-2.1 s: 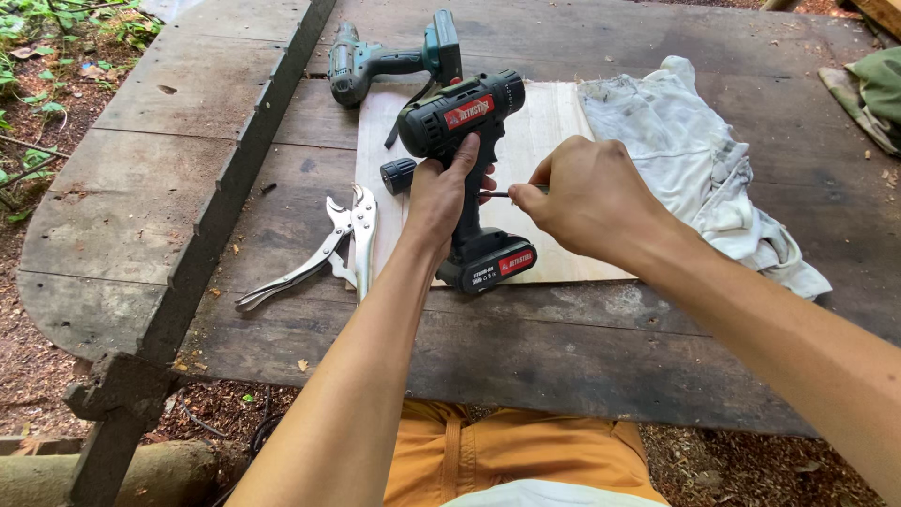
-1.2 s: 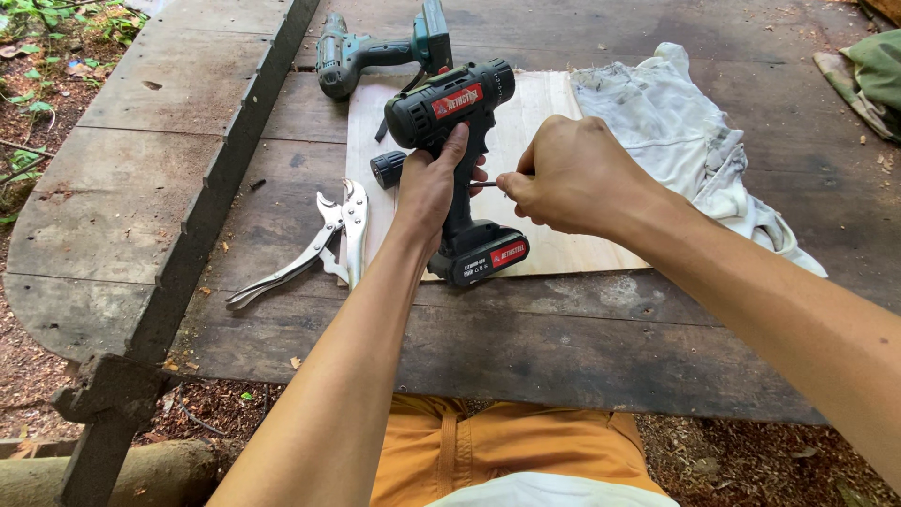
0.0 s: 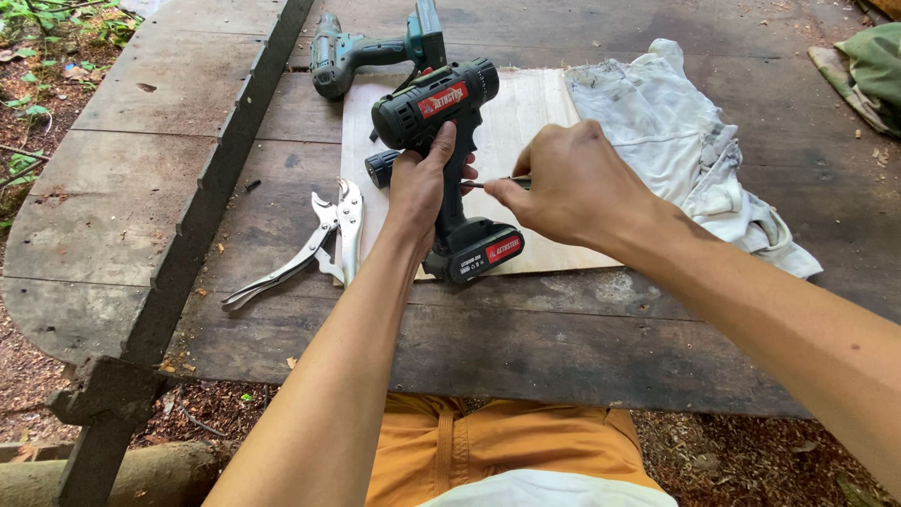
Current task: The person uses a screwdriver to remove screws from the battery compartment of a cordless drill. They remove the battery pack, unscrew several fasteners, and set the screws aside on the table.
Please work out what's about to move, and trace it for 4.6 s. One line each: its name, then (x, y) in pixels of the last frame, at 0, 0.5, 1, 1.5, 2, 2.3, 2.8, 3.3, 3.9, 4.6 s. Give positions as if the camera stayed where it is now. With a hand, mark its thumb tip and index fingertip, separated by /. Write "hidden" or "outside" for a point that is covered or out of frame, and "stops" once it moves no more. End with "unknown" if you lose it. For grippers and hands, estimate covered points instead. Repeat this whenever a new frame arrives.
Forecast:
right hand: (501, 192)/(534, 188) (503, 188)/(514, 174) (501, 178)/(520, 180) (487, 179)/(515, 181) (497, 190)/(510, 172) (496, 180)/(509, 176) (489, 180)/(508, 170) (498, 198)/(508, 173) (510, 201)/(511, 177) (498, 178)/(505, 185)

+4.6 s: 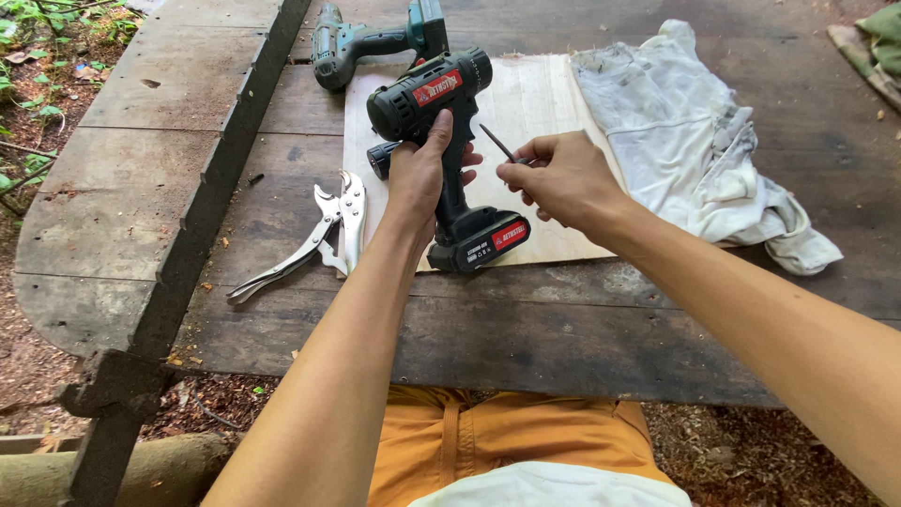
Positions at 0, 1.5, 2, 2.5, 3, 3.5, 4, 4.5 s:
black cordless drill: (438, 124) (441, 122) (444, 123) (432, 119) (431, 106) stops
black and red battery pack: (489, 241) (485, 247) (491, 245) (494, 226) (489, 223) (490, 228) (494, 223) (514, 208)
yellow and black screwdriver: (518, 162) (486, 158) (494, 151) (548, 163) (543, 180) (545, 198) (535, 194) hidden
left hand: (446, 114)/(458, 129) (448, 117)/(460, 127) (452, 113)/(463, 121) (464, 146)/(454, 135) (463, 120)/(449, 127) (474, 126)/(457, 132) (474, 121)/(459, 132) (474, 109)/(462, 123)
right hand: (501, 171)/(508, 178) (465, 164)/(475, 171) (474, 161)/(479, 160) (528, 176)/(534, 179) (532, 187)/(539, 175) (545, 209)/(551, 200) (539, 184)/(554, 176) (582, 124)/(528, 166)

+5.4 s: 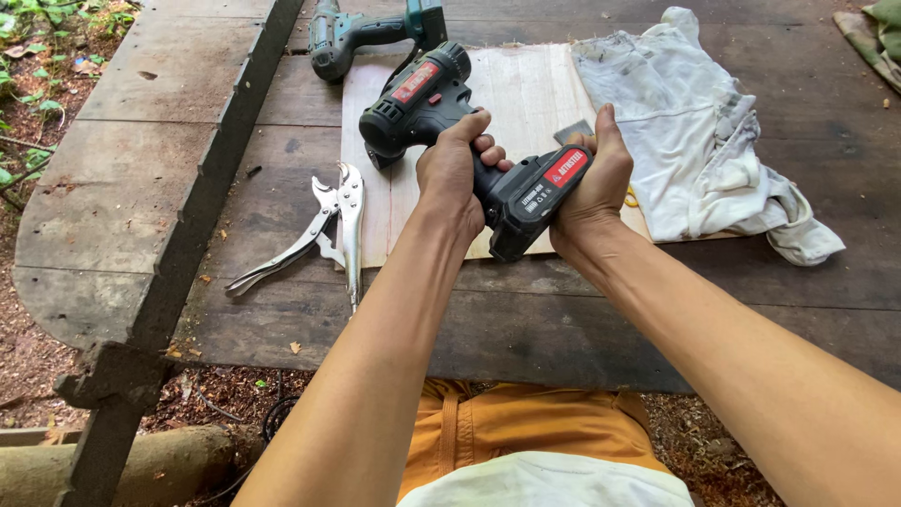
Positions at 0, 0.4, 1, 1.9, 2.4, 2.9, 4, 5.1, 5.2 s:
black and red battery pack: (541, 197) (539, 195) (616, 145) (544, 204) (554, 126) (543, 141) stops
yellow and black screwdriver: hidden hidden (552, 203) (552, 203) (552, 203) (552, 203) (550, 201) (567, 180) (566, 173)
left hand: (484, 110)/(480, 124) (481, 114)/(475, 131) (467, 104)/(460, 122) (472, 123)/(468, 127) (476, 136)/(472, 137) (481, 145)/(477, 147) (453, 116)/(468, 140) (447, 120)/(471, 129) (448, 119)/(472, 128)
right hand: (619, 106)/(582, 152) (608, 97)/(576, 141) (689, 63)/(641, 100) (576, 132)/(553, 157) (587, 107)/(584, 112) (562, 175)/(559, 144) (547, 220)/(574, 208) (594, 181)/(576, 181) (594, 171)/(575, 168)

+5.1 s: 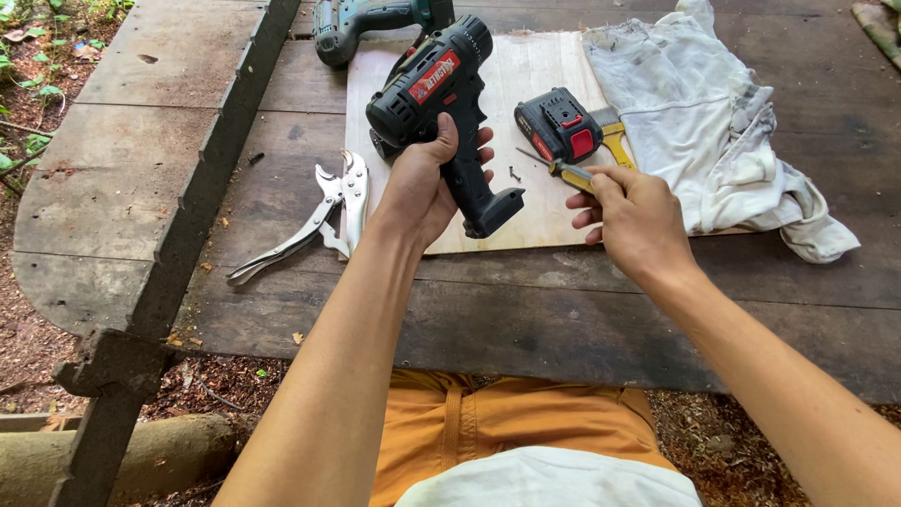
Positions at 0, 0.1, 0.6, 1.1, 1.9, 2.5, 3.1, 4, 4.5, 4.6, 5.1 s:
black cordless drill: (446, 110) (447, 108) (443, 105) (440, 113) (454, 107) (433, 93) (428, 97) stops
yellow and black screwdriver: (570, 175) (569, 168) (587, 114) (579, 98) (541, 115) (577, 111) (571, 118) (554, 143) (543, 177) (542, 181) (539, 205)
left hand: (450, 112)/(474, 122) (451, 111)/(475, 121) (440, 93)/(474, 110) (417, 105)/(467, 124) (441, 110)/(482, 122) (415, 94)/(463, 101) (409, 97)/(456, 104) (418, 91)/(457, 118) (449, 100)/(453, 116) (457, 102)/(450, 112) (473, 117)/(461, 123)
right hand: (598, 176)/(579, 176) (598, 166)/(579, 163) (623, 97)/(596, 92) (612, 45)/(612, 63) (558, 63)/(571, 69) (601, 53)/(606, 58) (587, 62)/(594, 66) (551, 117)/(579, 115) (535, 159)/(551, 176) (533, 162)/(551, 182) (529, 178)/(529, 212)

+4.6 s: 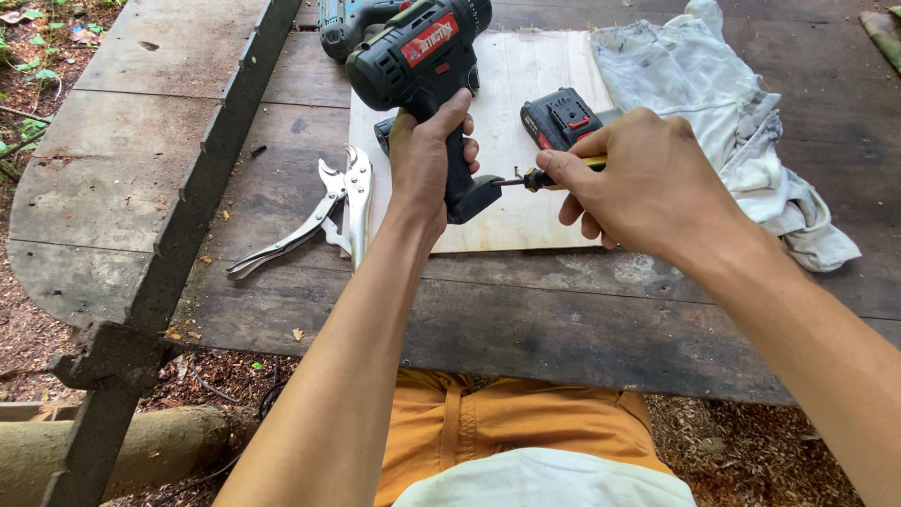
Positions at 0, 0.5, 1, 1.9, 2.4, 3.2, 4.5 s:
black cordless drill: (435, 79) (435, 85) (447, 97) (425, 91) (447, 98) (441, 122) (460, 126)
yellow and black screwdriver: (552, 175) (548, 199) (545, 204) (545, 172) (544, 199) (538, 220) (510, 220)
left hand: (467, 91)/(459, 102) (482, 108)/(469, 114) (486, 115)/(480, 134) (468, 103)/(463, 119) (486, 123)/(479, 142) (479, 145)/(477, 159) (488, 151)/(481, 169)
right hand: (544, 155)/(560, 176) (539, 172)/(537, 206) (519, 192)/(528, 217) (538, 186)/(532, 157) (519, 171)/(526, 211) (517, 208)/(502, 221) (518, 224)/(513, 215)

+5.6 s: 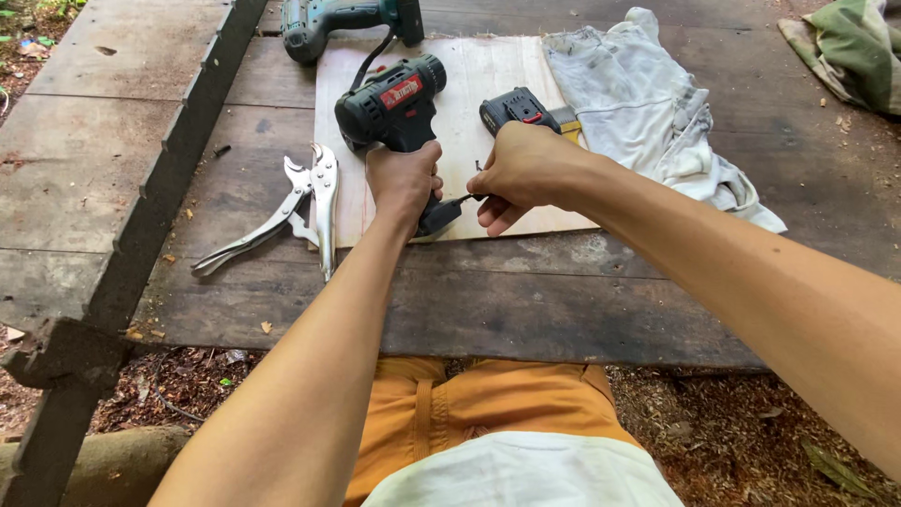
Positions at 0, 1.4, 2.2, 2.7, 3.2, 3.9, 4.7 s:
yellow and black screwdriver: (481, 194) (476, 201) (498, 205) (479, 202) (468, 199) (490, 204) (505, 208)
right hand: (471, 184)/(484, 199) (478, 208)/(468, 202) (481, 200)/(484, 209) (470, 192)/(486, 210) (477, 203)/(467, 198) (476, 198)/(467, 207) (475, 187)/(466, 197)

